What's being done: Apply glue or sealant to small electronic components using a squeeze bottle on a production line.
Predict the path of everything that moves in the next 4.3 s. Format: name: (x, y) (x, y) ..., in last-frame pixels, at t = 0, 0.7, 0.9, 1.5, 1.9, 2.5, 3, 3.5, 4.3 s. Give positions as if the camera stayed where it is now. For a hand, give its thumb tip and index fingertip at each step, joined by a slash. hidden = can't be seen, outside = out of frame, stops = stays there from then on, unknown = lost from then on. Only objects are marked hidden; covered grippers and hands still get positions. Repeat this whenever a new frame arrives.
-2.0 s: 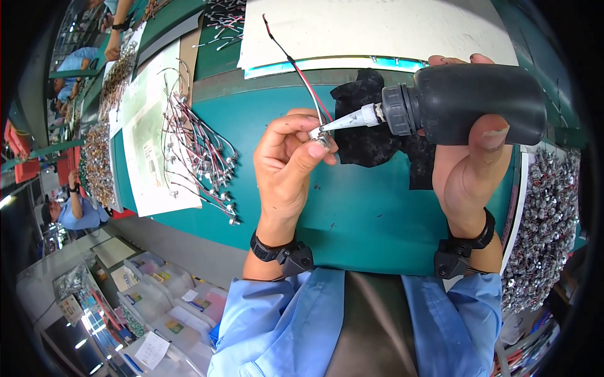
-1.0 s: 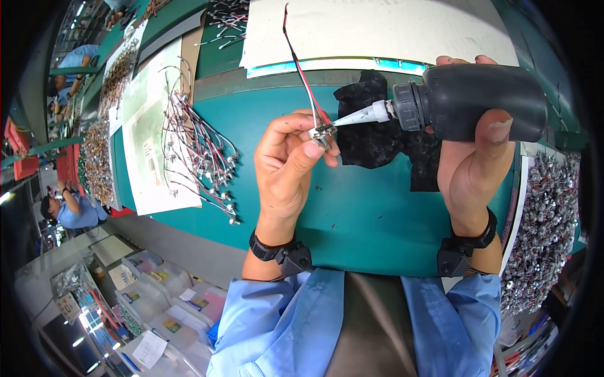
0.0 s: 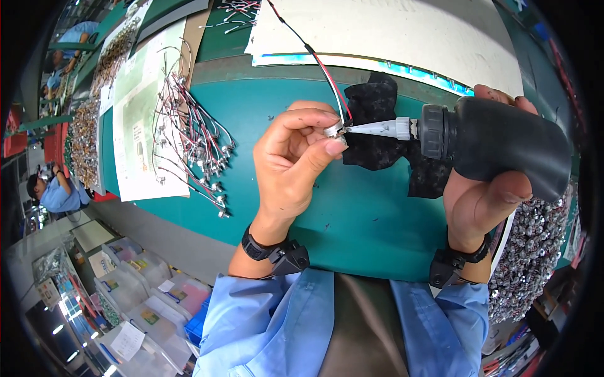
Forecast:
black squeeze bottle with white nozzle: (493, 140) (489, 140) (512, 129) (548, 112) (560, 116) (535, 113) (490, 127) (486, 125) (531, 109)
small metal component with wire leads: (336, 132) (337, 132) (332, 131) (316, 126) (316, 123) (331, 131) (351, 141) (352, 144) (362, 133)
right hand: (528, 194)/(509, 83) (514, 191)/(506, 84) unknown

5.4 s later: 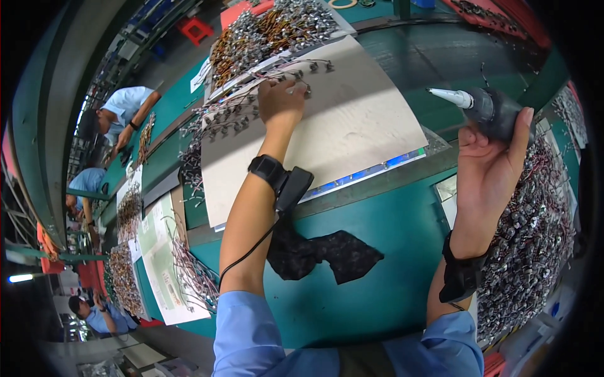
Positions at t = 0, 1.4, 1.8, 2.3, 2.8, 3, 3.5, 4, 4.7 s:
black squeeze bottle with white nozzle: (495, 114) (335, 188) (306, 231) (298, 239) (292, 242) (295, 241) (291, 243) (295, 243) (292, 234)
small metal component with wire leads: hidden (221, 255) (251, 258) stops
left hand: (295, 88)/(284, 81) (221, 261)/(219, 251) (253, 264)/(249, 254) (257, 266)/(253, 258) unknown
right hand: (528, 119)/(508, 99) (351, 174)/(331, 159) (307, 243)/(307, 189) (296, 261)/(301, 200) (280, 269)/(306, 200) (289, 268)/(304, 199) (277, 268)/(305, 199) (293, 269)/(304, 204) (288, 256)/(299, 192)

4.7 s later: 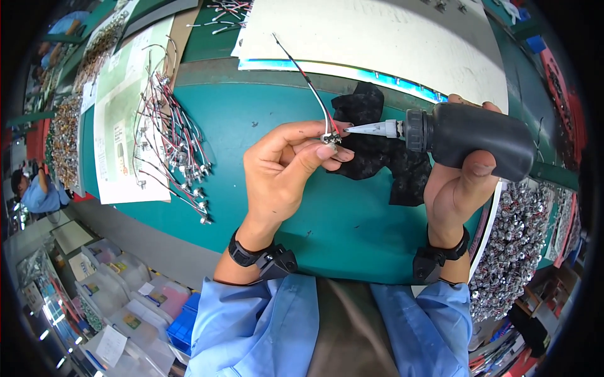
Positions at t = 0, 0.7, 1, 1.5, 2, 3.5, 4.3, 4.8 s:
black squeeze bottle with white nozzle: (469, 138) (551, 138) (552, 145) (548, 138) (542, 130) (497, 144) (483, 160) (483, 160)
small metal component with wire leads: (331, 139) outside outside hidden hidden hidden hidden hidden
small metal component with wire leads: hidden hidden hidden hidden hidden (339, 121) (350, 140) (349, 140)
left hand: (327, 150)/(330, 128) outside outside outside (180, 127)/(181, 128) (339, 129)/(338, 112) (346, 147)/(347, 131) (344, 147)/(345, 134)
right hand: (490, 169)/(491, 102) (569, 158)/(562, 140) (568, 162)/(560, 141) (565, 156)/(557, 135) (563, 149)/(550, 125) (530, 154)/(505, 107) (501, 200)/(499, 117) unknown

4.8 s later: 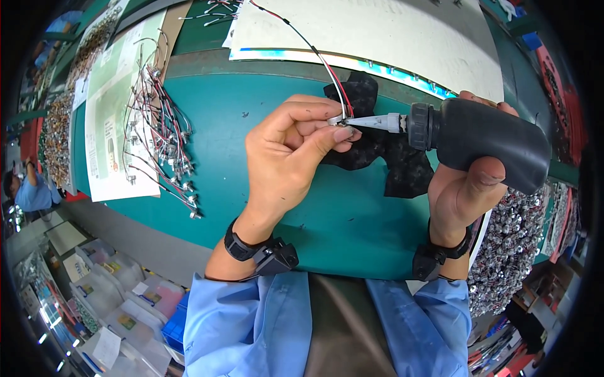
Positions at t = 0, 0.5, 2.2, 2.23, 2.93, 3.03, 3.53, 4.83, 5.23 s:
black squeeze bottle with white nozzle: (484, 139) (484, 138) (512, 108) (520, 107) (551, 133) (551, 132) (553, 135) (533, 123) (518, 125)
small metal component with wire leads: (340, 122) hidden (348, 118) (346, 114) outside outside outside outside hidden
small metal component with wire leads: hidden hidden hidden hidden hidden hidden hidden (176, 84) (338, 89)

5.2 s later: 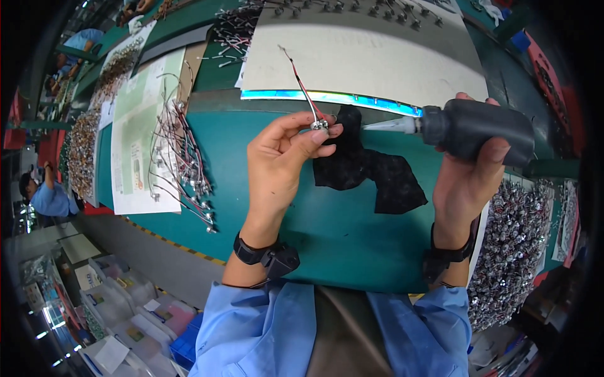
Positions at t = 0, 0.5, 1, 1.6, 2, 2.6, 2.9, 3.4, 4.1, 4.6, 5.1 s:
black squeeze bottle with white nozzle: (478, 130) (451, 141) (452, 139) (452, 138) (454, 137) (460, 128) (464, 133) (519, 117) (558, 164) (557, 166) (554, 151)
small metal component with wire leads: (319, 125) (332, 142) (333, 142) (334, 142) (334, 142) (333, 140) (334, 144) (313, 121) hidden hidden (487, 33)
left hand: (317, 130)/(317, 116) (331, 149)/(329, 134) (332, 151)/(330, 134) (330, 149)/(329, 135) (328, 150)/(328, 134) (329, 150)/(328, 135) (329, 155)/(327, 140) (316, 129)/(309, 111) (441, 10)/(430, 6) (434, 10)/(425, 8) (324, 36)/(313, 34)
right hand: (508, 148)/(486, 98) (470, 170)/(465, 102) unknown

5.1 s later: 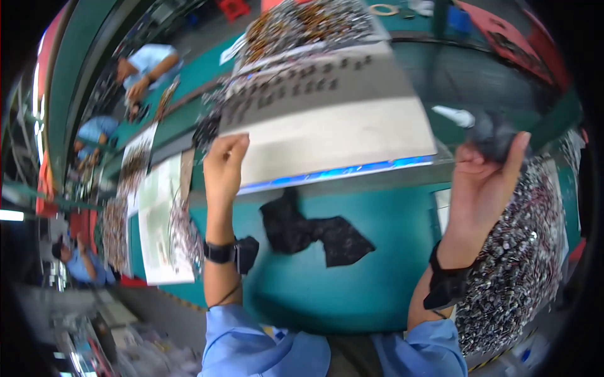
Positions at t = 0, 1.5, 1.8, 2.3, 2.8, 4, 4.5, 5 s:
black squeeze bottle with white nozzle: (495, 135) (328, 181) (315, 197) (305, 204) (305, 204) (309, 202) (326, 174) (479, 136)
small metal component with wire leads: hidden (250, 219) (261, 223) (260, 225) (260, 227) (260, 228) (250, 231) (234, 98)
left hand: (247, 140)/(244, 138) (251, 227)/(249, 214) (260, 230)/(260, 221) unknown
right hand: (523, 141)/(506, 123) (330, 175)/(330, 156) (309, 203)/(326, 162) (294, 217)/(318, 168) (291, 217)/(320, 166) (297, 214)/(323, 165) (324, 174)/(334, 150) (504, 131)/(484, 119)

